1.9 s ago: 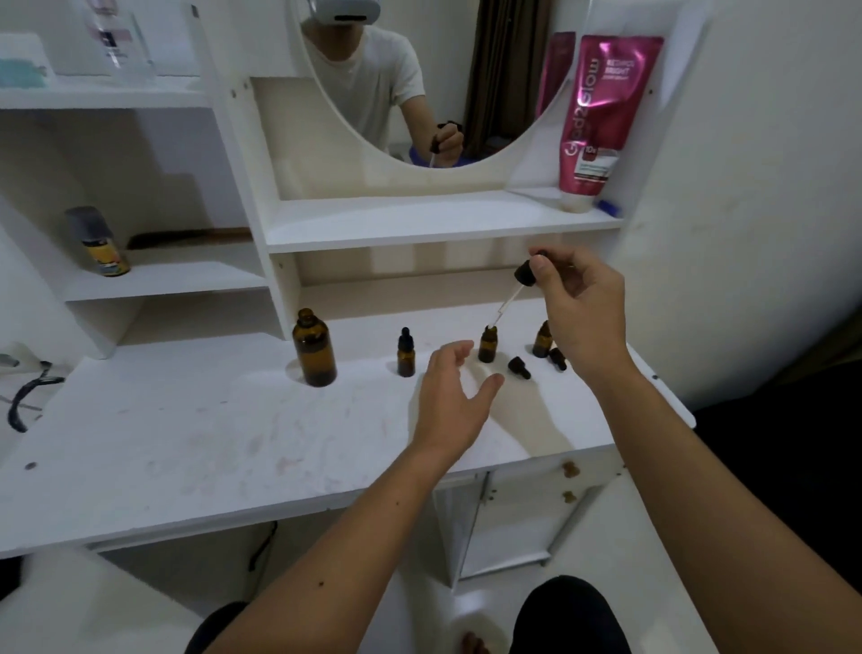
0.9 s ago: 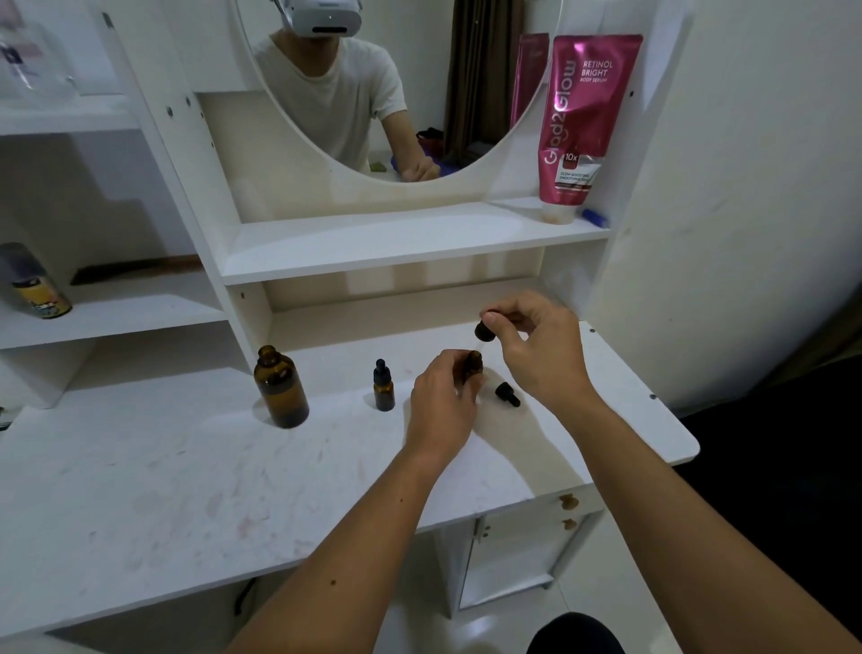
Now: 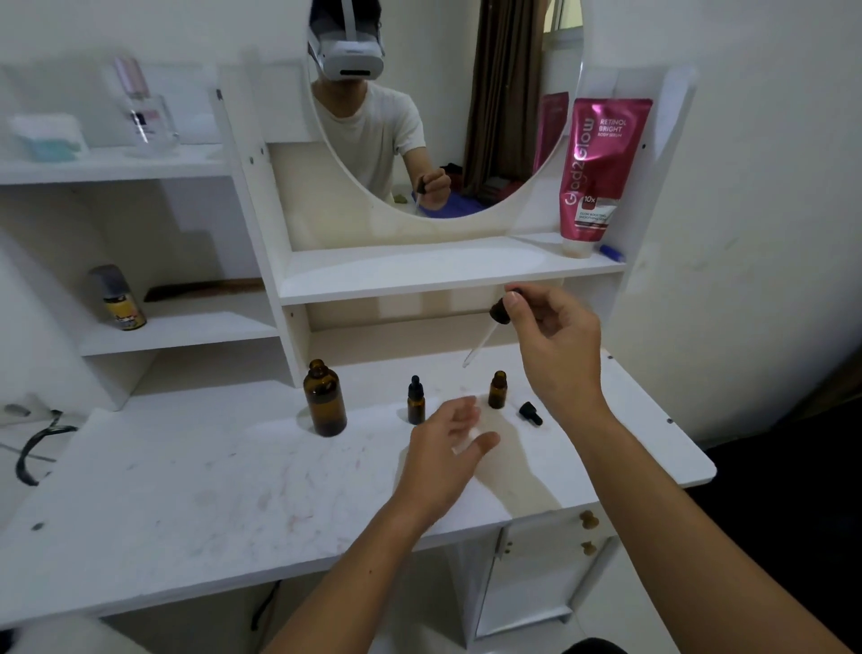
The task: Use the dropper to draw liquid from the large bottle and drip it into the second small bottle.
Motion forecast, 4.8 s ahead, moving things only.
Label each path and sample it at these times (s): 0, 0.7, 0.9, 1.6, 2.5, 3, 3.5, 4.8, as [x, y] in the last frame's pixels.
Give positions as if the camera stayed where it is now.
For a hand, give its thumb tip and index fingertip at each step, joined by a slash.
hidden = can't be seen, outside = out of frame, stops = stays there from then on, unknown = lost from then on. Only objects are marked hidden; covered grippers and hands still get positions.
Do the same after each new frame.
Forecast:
large glass dropper with black cap: [496, 320] [337, 306] [330, 320] [321, 366] [329, 316] [415, 312] [539, 330] [515, 345]
left hand: [496, 433]/[474, 396] [336, 409]/[293, 381] [338, 409]/[313, 381] [337, 409]/[316, 384] [340, 410]/[312, 384] [381, 431]/[347, 417] [514, 418]/[486, 384] [503, 394]/[498, 378]
right hand: [515, 297]/[509, 287] [345, 285]/[340, 276] [331, 301]/[328, 291] [316, 350]/[316, 352] [331, 296]/[336, 286] [428, 296]/[429, 284] [554, 313]/[554, 304] [529, 329]/[524, 325]

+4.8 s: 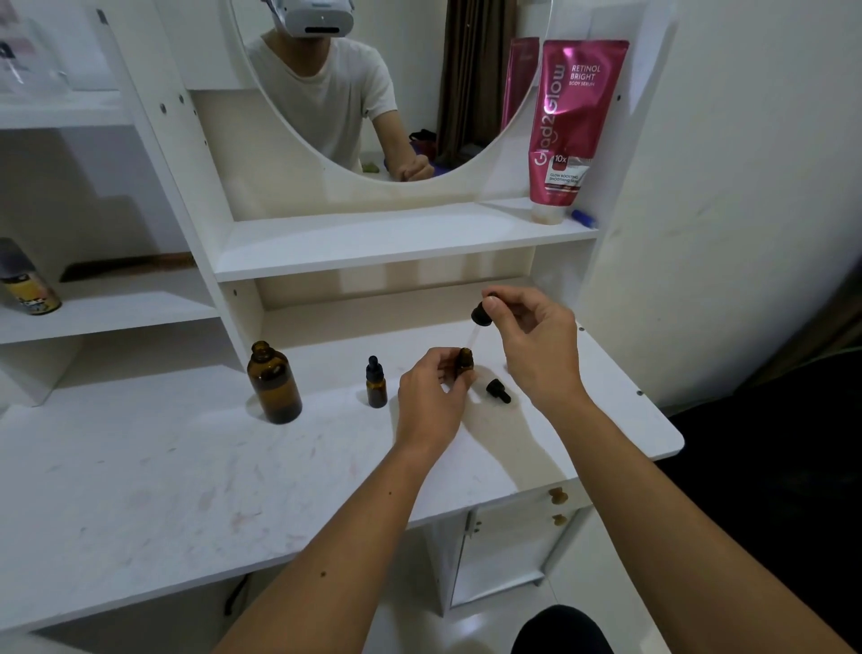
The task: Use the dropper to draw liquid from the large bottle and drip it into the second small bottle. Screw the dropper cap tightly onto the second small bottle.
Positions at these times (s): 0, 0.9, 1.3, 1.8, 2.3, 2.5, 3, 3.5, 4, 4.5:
large glass dropper with black cap: [480, 320] [391, 304] [288, 284] [261, 311] [261, 351] stops
small black dropper cap: [497, 390] [497, 390] [497, 390] [497, 390] [497, 390] [497, 390] [497, 390] [497, 390] [512, 372] [501, 347]
left hand: [469, 371]/[464, 355] [380, 413]/[364, 395] [277, 405]/[232, 387] [285, 397]/[253, 374] [286, 396]/[254, 373] [286, 397]/[254, 373] [294, 410]/[245, 395] [452, 402]/[433, 374] [468, 372]/[454, 347] [463, 373]/[458, 357]
right hand: [493, 301]/[488, 297] [408, 281]/[405, 271] [301, 263]/[299, 251] [266, 291]/[265, 279] [261, 335]/[259, 322] [265, 333]/[268, 315] [367, 346]/[374, 329] [493, 394]/[506, 374] [515, 380]/[516, 368] [516, 350]/[505, 337]

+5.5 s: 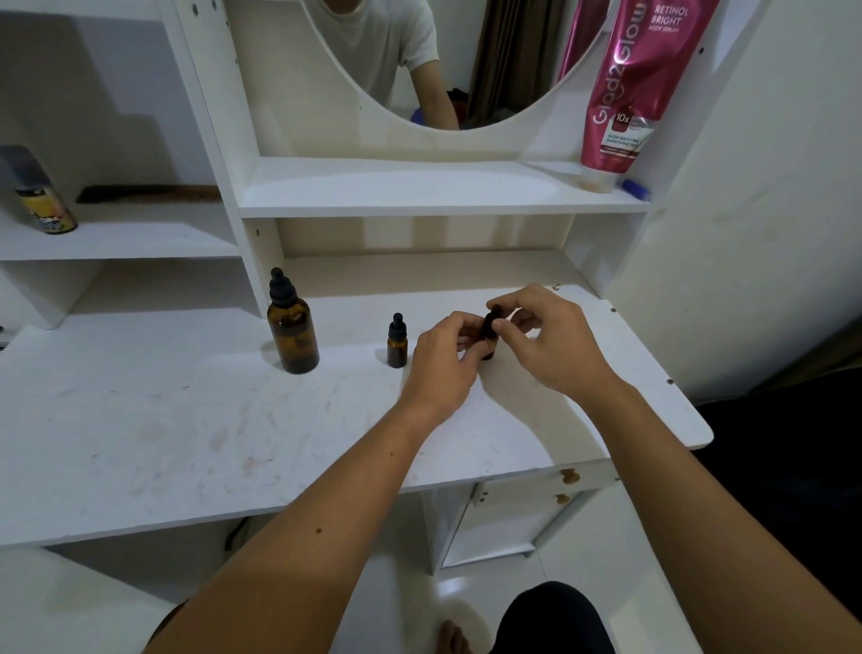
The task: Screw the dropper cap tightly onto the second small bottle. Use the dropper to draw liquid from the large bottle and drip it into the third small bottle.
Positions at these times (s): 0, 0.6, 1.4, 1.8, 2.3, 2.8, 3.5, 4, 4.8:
large glass dropper with black cap: [283, 289] [283, 289] [283, 289] [283, 289] [283, 289] [283, 289] [285, 292] [285, 291] [316, 207]
left hand: [485, 341]/[484, 325] [482, 344]/[484, 328] [486, 342]/[486, 326] [482, 342]/[482, 328] [480, 348]/[468, 318] [382, 370]/[371, 349] [309, 349]/[278, 320] [309, 347]/[278, 318] [319, 352]/[261, 323]
right hand: [495, 323]/[492, 308] [494, 319]/[496, 317] [504, 323]/[491, 305] [492, 325]/[497, 319] [490, 329]/[503, 309] [430, 300]/[440, 280] [285, 280]/[284, 274] [284, 275]/[281, 271] [331, 182]/[327, 167]

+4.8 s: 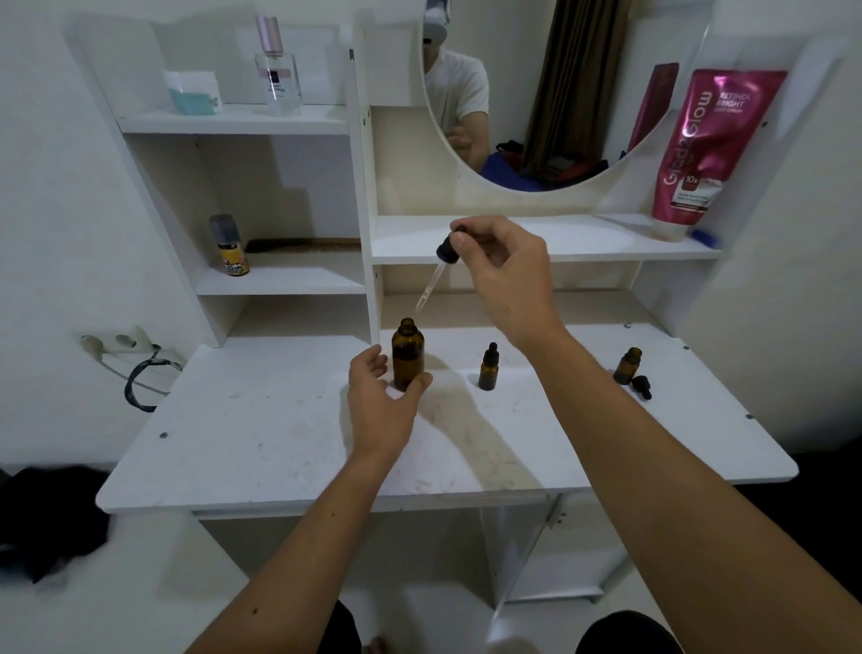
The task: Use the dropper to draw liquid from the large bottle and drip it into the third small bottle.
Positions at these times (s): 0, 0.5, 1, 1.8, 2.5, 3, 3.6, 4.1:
large glass dropper with black cap: [444, 259] [628, 293] [698, 316] [667, 318] [686, 309] [599, 296] [446, 274] [412, 300]
left hand: [428, 373]/[381, 348] [568, 403]/[529, 372] [651, 392]/[616, 355] [629, 368]/[624, 354] [634, 380]/[616, 350] [568, 405]/[557, 379] [403, 378]/[377, 354] [414, 372]/[393, 348]
right hand: [459, 241]/[455, 230] [653, 277]/[647, 264] [725, 303]/[718, 294] [683, 305]/[680, 301] [708, 298]/[704, 289] [622, 280]/[618, 269] [462, 256]/[459, 246] [417, 285]/[416, 274]

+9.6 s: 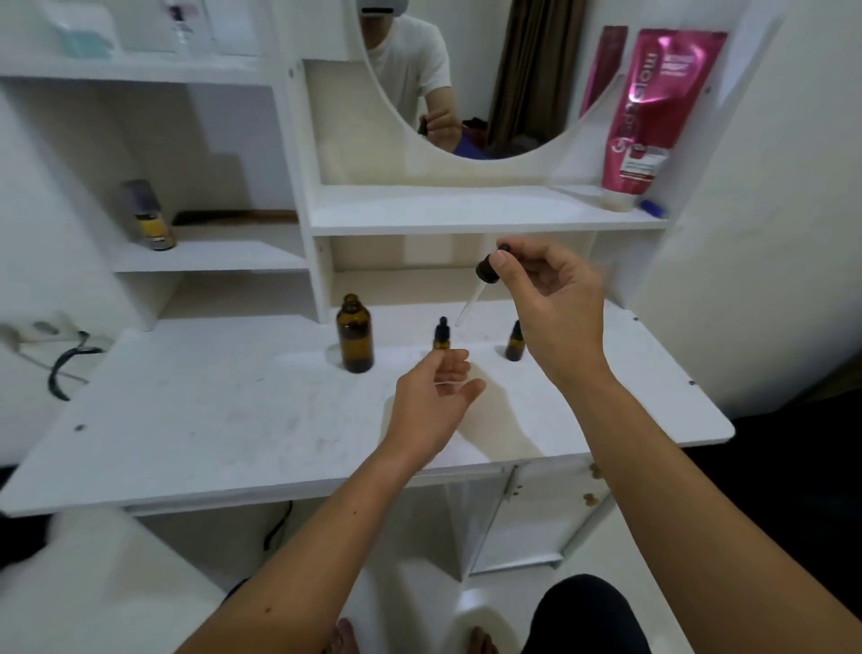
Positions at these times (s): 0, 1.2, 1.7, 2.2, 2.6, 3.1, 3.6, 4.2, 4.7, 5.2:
large glass dropper with black cap: [485, 276] [350, 276] [351, 299] [352, 286] [359, 251] [446, 253] [625, 286] [638, 281] [618, 290] [615, 291]
left hand: [481, 377]/[466, 353] [368, 349]/[340, 326] [369, 349]/[343, 326] [369, 350]/[343, 326] [369, 350]/[344, 325] [398, 363]/[362, 346] [565, 383]/[549, 356] [592, 341]/[568, 316] [583, 338]/[579, 324] [582, 337]/[578, 325]
right hand: [500, 260]/[503, 250] [354, 263]/[355, 252] [358, 284]/[354, 283] [356, 273]/[353, 263] [370, 232]/[366, 218] [468, 233]/[463, 221] [650, 270]/[648, 259] [660, 268]/[657, 261] [634, 277]/[630, 275] [628, 278]/[624, 277]

